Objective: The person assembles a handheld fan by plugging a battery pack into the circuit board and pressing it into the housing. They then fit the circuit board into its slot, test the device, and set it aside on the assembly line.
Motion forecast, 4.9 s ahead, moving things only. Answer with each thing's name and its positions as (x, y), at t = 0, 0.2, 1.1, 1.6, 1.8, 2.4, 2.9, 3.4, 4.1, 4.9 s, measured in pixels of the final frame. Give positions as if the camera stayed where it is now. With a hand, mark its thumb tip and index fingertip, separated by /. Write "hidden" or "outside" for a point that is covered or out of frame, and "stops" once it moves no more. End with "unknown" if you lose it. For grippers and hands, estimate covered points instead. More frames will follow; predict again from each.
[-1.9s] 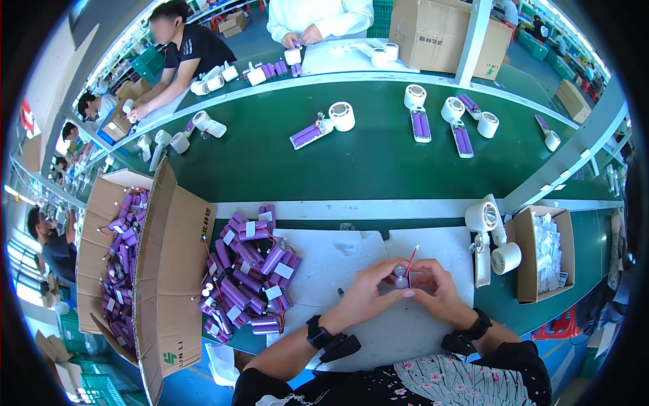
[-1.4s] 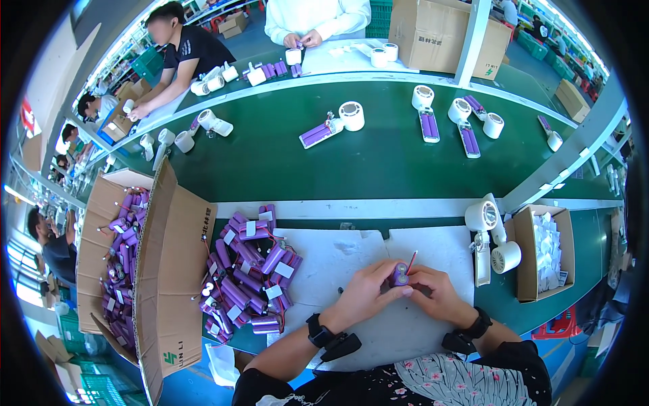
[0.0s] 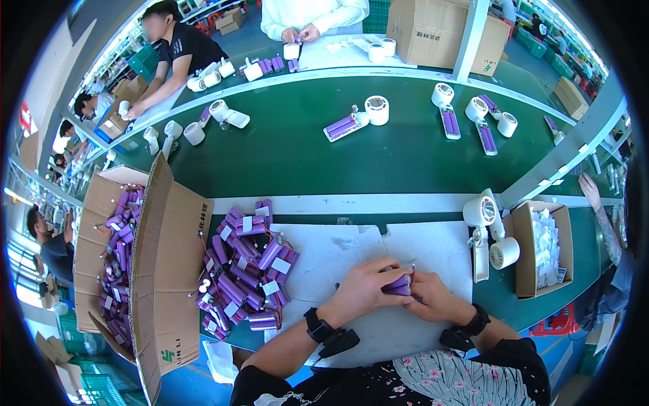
purple two-cell battery pack: (399, 285) (398, 286) (398, 286) (398, 283) (398, 283) (397, 283) (397, 283) (397, 283) (372, 270) (387, 259)
right hand: (402, 304)/(400, 293) (403, 303)/(399, 293) (399, 305)/(398, 292) (400, 302)/(400, 293) (400, 302)/(401, 293) (400, 301)/(400, 294) (402, 302)/(403, 295) (402, 301)/(403, 296) (437, 271)/(434, 271) (418, 256)/(413, 243)

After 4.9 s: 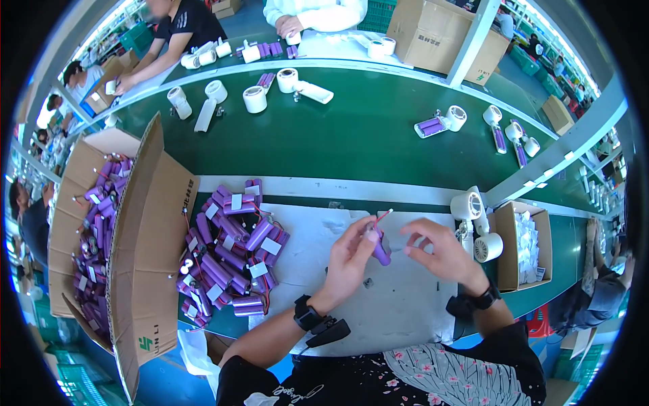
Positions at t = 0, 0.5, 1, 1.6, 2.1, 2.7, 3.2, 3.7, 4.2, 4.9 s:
purple two-cell battery pack: (378, 247) (354, 227) (352, 224) (400, 271) (422, 262) (406, 275) (404, 279) (403, 278) (424, 262) (417, 276)
white handheld fan housing: (301, 87) (314, 90) (366, 197) (387, 234) (394, 245) stops
small green circuit board: hidden hidden (365, 205) (373, 239) (379, 267) (377, 269) (381, 268) (379, 264) (377, 266) (384, 253)
left hand: (374, 237)/(378, 221) (353, 212)/(356, 205) (344, 207)/(346, 197) (407, 280)/(413, 257) (384, 285)/(382, 263) (380, 283)/(382, 263) (373, 274)/(385, 261) (378, 271)/(389, 264) stops
right hand: (408, 245)/(405, 232) (348, 115)/(345, 103) (404, 231)/(403, 226) (388, 278)/(393, 253) (403, 274)/(409, 259) (389, 275)/(395, 265) (391, 279)/(393, 269) (392, 278)/(392, 267) (404, 267)/(410, 242) (397, 272)/(402, 271)

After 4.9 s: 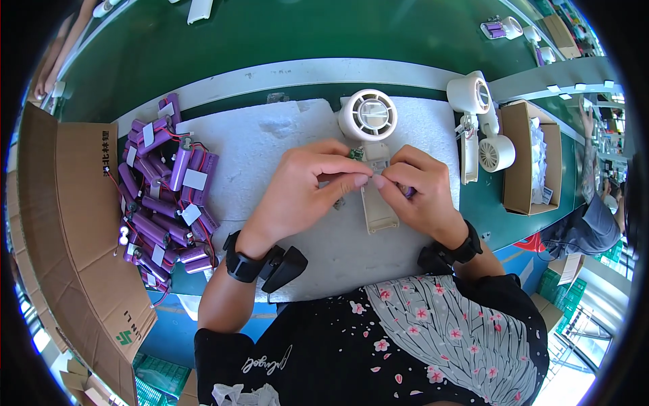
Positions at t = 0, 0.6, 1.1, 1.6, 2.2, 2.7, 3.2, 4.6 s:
purple two-cell battery pack: (406, 187) (406, 184) (407, 185) (406, 186) (400, 182) (401, 178) (401, 176) (404, 173)
small green circuit board: (356, 156) (348, 170) (352, 168) (352, 167) (363, 168) (369, 161) (374, 160) (370, 165)
left hand: (356, 187)/(366, 170) (353, 187)/(367, 161) (349, 187)/(362, 157) (350, 182)/(359, 155) (344, 184)/(372, 154) (352, 177)/(363, 148) (349, 175)/(362, 154) (357, 187)/(367, 154)
right hand: (377, 181)/(385, 180) (375, 184)/(375, 173) (375, 184)/(376, 176) (373, 184)/(379, 178) (372, 183)/(375, 167) (369, 178)/(378, 152) (368, 176)/(376, 146) (381, 171)/(384, 155)

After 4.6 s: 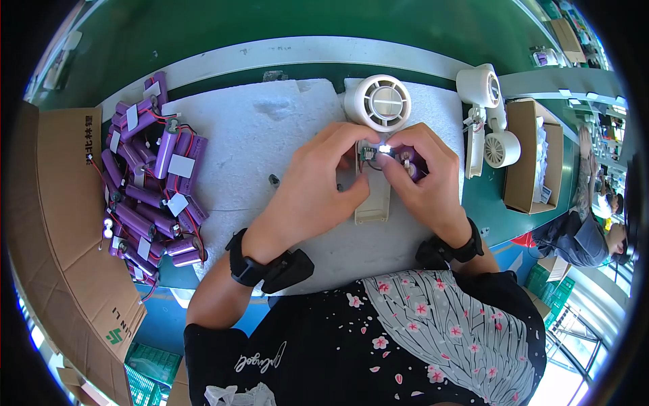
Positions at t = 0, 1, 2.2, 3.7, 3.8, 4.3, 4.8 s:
purple two-cell battery pack: (410, 163) (411, 170) (408, 190) (369, 187) (369, 186) (368, 182) (367, 181)
white handheld fan housing: (376, 137) (376, 138) (360, 121) stops
small green circuit board: (373, 152) (372, 156) (367, 139) (368, 149) (368, 148) (367, 145) (361, 144)
left hand: (359, 175)/(372, 140) (353, 172)/(369, 140) (344, 151)/(373, 130) (352, 158)/(369, 136) (351, 159)/(369, 136) (353, 161)/(371, 131) (359, 185)/(371, 130)
right hand: (385, 159)/(389, 143) (383, 163)/(388, 148) (415, 230)/(389, 161) (378, 218)/(368, 172) (378, 219)/(369, 175) (377, 210)/(383, 193) (378, 209)/(402, 198)

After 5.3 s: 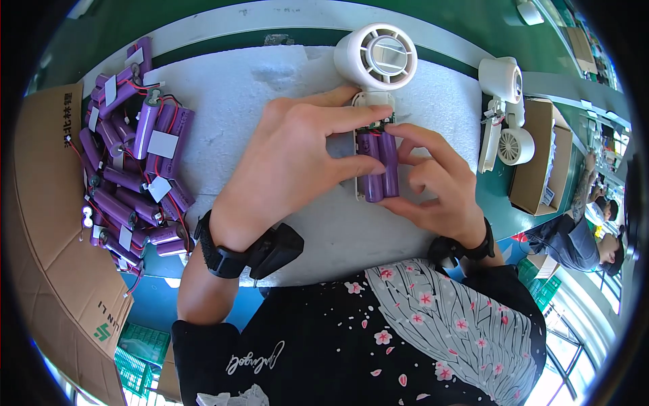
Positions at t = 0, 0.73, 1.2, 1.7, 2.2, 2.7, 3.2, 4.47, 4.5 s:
purple two-cell battery pack: (378, 166) (375, 164) (375, 159) (374, 158) (374, 154) (370, 154) (381, 158) outside outside
white handheld fan housing: (375, 100) (373, 100) (373, 97) (374, 94) (373, 93) (371, 94) (387, 89) hidden hidden
right hand: (381, 199)/(420, 184) (382, 199)/(415, 185) (377, 195)/(413, 183) (376, 194)/(411, 182) (379, 199)/(408, 185) (385, 207)/(390, 149) (384, 186)/(390, 140) outside outside

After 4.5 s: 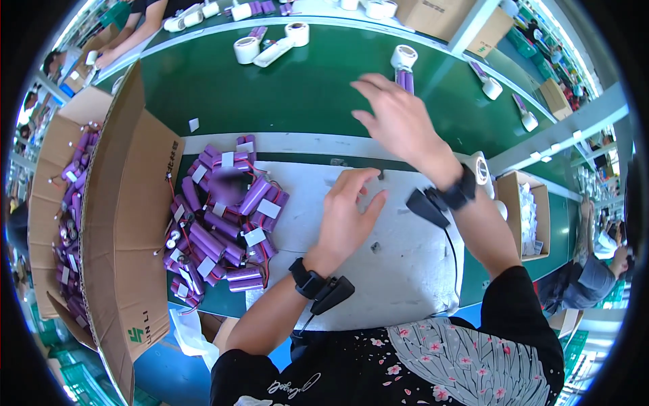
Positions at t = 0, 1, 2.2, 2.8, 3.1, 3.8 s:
purple two-cell battery pack: (258, 243) (258, 243) (424, 234) (427, 237) (418, 241) (411, 245)
white handheld fan housing: (285, 44) (395, 183) (403, 207) (404, 208) (403, 211) (401, 215)
left hand: (384, 198)/(379, 173) (406, 212)/(400, 187) (404, 234)/(398, 218) (387, 249)/(386, 229) (384, 251)/(385, 230) (363, 244)/(381, 235)
right hand: (363, 118)/(359, 86) (415, 261)/(417, 252) (460, 197)/(456, 216) (402, 242)/(413, 235) (397, 243)/(403, 236) (395, 245)/(397, 237)

